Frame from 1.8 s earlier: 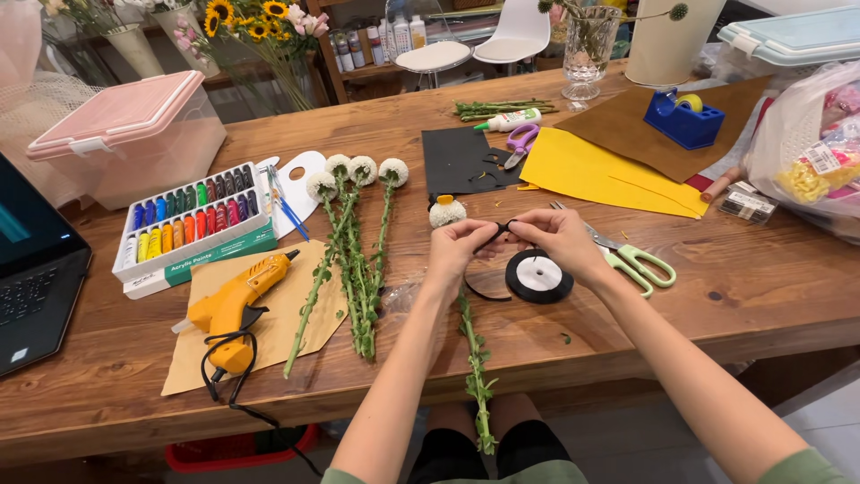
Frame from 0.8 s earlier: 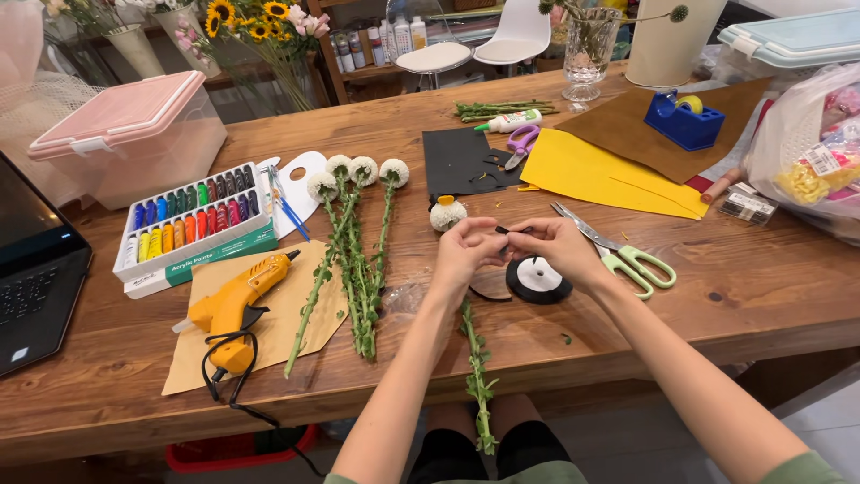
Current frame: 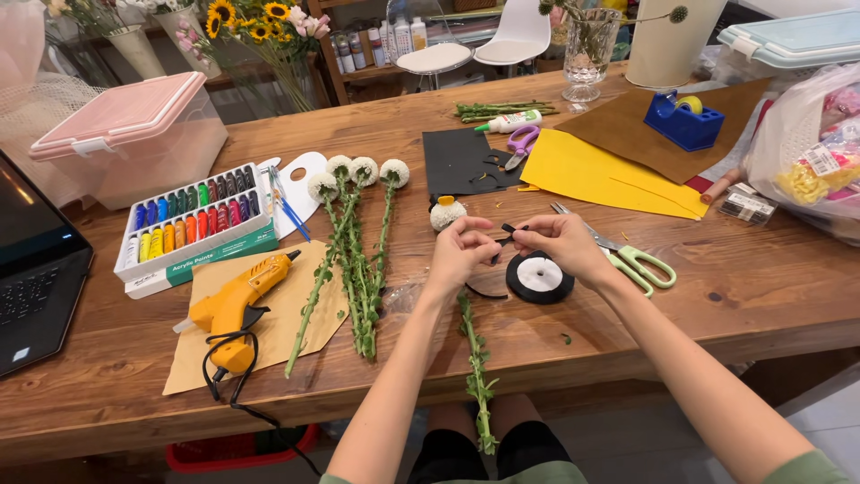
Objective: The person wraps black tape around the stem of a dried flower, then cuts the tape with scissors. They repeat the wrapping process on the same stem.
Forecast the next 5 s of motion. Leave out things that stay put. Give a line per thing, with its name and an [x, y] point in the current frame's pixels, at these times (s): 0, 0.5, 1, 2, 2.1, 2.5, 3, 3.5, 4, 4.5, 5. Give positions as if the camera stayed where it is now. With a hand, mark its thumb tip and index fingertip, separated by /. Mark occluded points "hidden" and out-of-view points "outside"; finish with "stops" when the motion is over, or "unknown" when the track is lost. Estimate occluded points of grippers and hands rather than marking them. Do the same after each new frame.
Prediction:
left hand: [501, 248]/[492, 225] [504, 236]/[501, 231] [504, 238]/[502, 231] [500, 238]/[497, 218] [502, 239]/[499, 219] [502, 235]/[498, 222] [498, 232]/[497, 228] [501, 226]/[501, 225] [491, 227]/[494, 229] [503, 243]/[496, 229] [503, 247]/[494, 227]
right hand: [516, 235]/[511, 231] [504, 245]/[498, 239] [508, 245]/[499, 245] [510, 232]/[503, 231] [511, 231]/[504, 229] [515, 232]/[507, 228] [513, 236]/[501, 231] [515, 218]/[508, 212] [517, 219]/[512, 217] [507, 236]/[501, 232] [506, 234]/[499, 232]

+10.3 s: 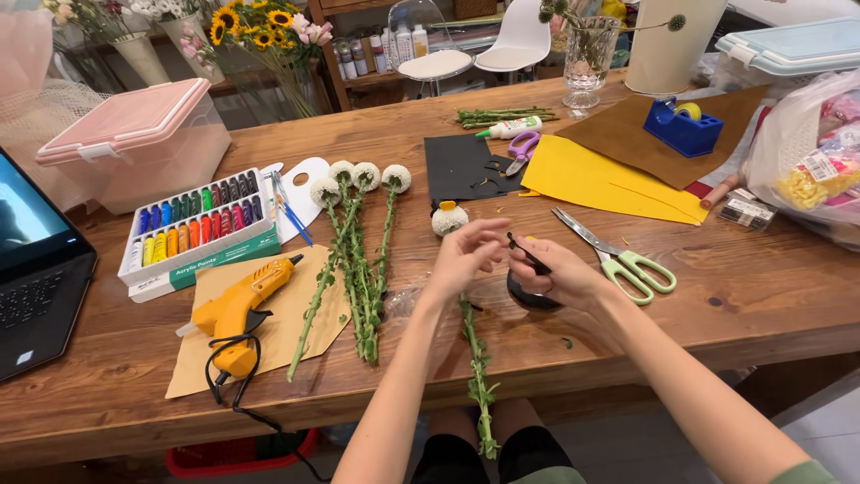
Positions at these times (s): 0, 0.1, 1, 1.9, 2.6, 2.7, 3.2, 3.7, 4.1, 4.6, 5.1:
thin black ribbon: [516, 246] [518, 247] [503, 240] [490, 237] [450, 226] [450, 225] [452, 226] [450, 212] [466, 191] [474, 192] [466, 206]
white flower decorated with hat and beak: [473, 340] [473, 340] [473, 340] [473, 340] [473, 340] [473, 340] [469, 320] [470, 310] [473, 292] [480, 298] [475, 314]
left hand: [499, 242]/[507, 221] [505, 244]/[509, 231] [497, 241]/[495, 237] [491, 231]/[489, 227] [446, 221]/[443, 218] [447, 219]/[445, 217] [446, 220]/[443, 216] [447, 206]/[443, 204] [460, 186]/[454, 182] [468, 184]/[461, 180] [467, 203]/[461, 201]
right hand: [516, 238]/[517, 257] [514, 236]/[520, 256] [506, 232]/[500, 232] [497, 236]/[493, 235] [452, 220]/[451, 224] [458, 213]/[456, 223] [446, 246]/[466, 217] [442, 230]/[463, 197] [453, 210]/[465, 165] [460, 213]/[474, 164] [454, 233]/[474, 199]

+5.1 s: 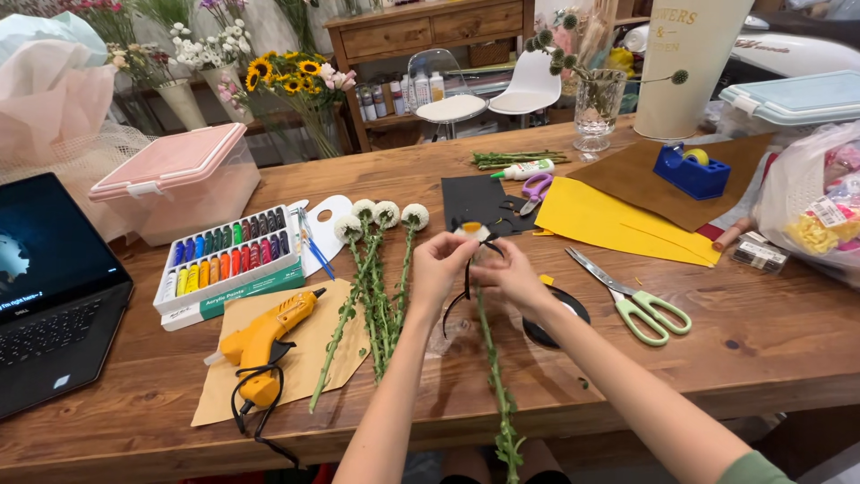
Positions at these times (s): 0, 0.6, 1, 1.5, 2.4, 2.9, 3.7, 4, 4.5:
thin black ribbon: [481, 246] [478, 256] [481, 258] [488, 254] stops
left hand: [483, 243]/[476, 241] [469, 256]/[465, 255] [475, 252]/[475, 253] [485, 257]/[482, 247] [486, 254]/[482, 246] [493, 254]/[492, 250] [499, 267]/[494, 255] [500, 258]/[492, 247] [492, 255]/[489, 248]
right hand: [469, 271]/[489, 238] [497, 228]/[473, 232] [491, 259]/[476, 265] [493, 255]/[486, 255] [498, 259]/[488, 253] [492, 253]/[489, 248] [502, 250]/[499, 247] [500, 250]/[499, 247] [502, 257]/[491, 250]

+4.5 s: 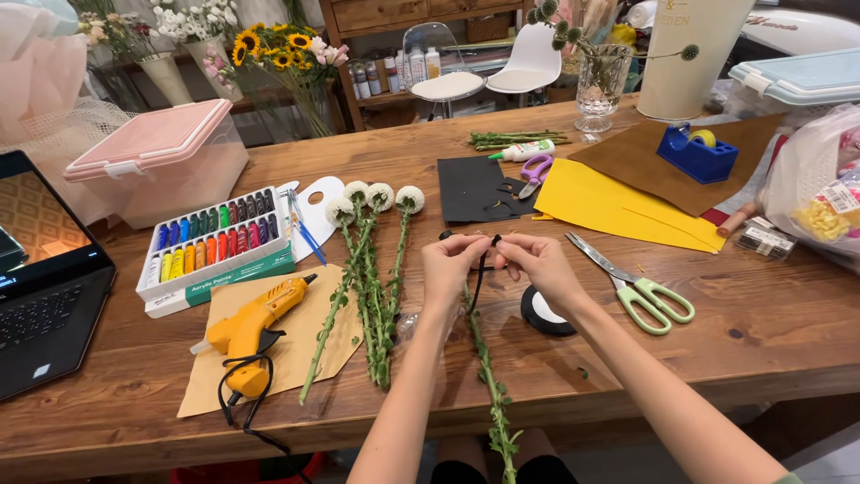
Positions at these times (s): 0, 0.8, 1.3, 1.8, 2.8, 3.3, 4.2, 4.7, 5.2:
right hand: [501, 244]/[490, 237] [499, 236]/[489, 235] [504, 239]/[493, 242] [507, 240]/[498, 244] [501, 253]/[492, 246] [499, 249]/[494, 241] [506, 237]/[499, 237] [500, 246]/[495, 260] [502, 258]/[500, 275]

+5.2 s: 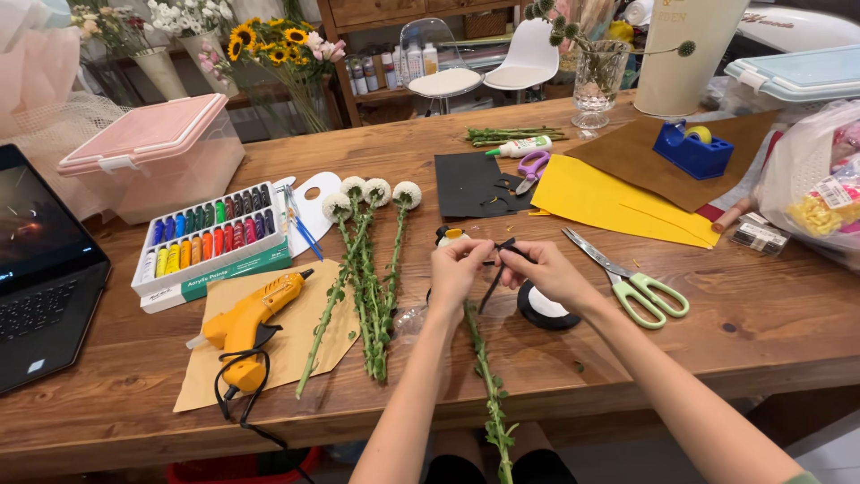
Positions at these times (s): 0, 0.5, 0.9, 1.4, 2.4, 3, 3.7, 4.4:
thin black ribbon: [503, 247] [508, 248] [505, 251] [507, 255] [508, 250] [504, 248] [498, 250] [518, 263]
left hand: [493, 243]/[493, 239] [506, 249]/[503, 243] [499, 254]/[497, 246] [503, 259]/[503, 249] [506, 249]/[502, 240] [500, 241]/[501, 243] [495, 254]/[496, 249] [509, 260]/[510, 255]
right hand: [498, 253]/[497, 269] [501, 253]/[504, 270] [513, 241]/[502, 242] [510, 244]/[505, 242] [513, 237]/[503, 269] [506, 252]/[510, 274] [503, 260]/[493, 268] [544, 258]/[534, 270]

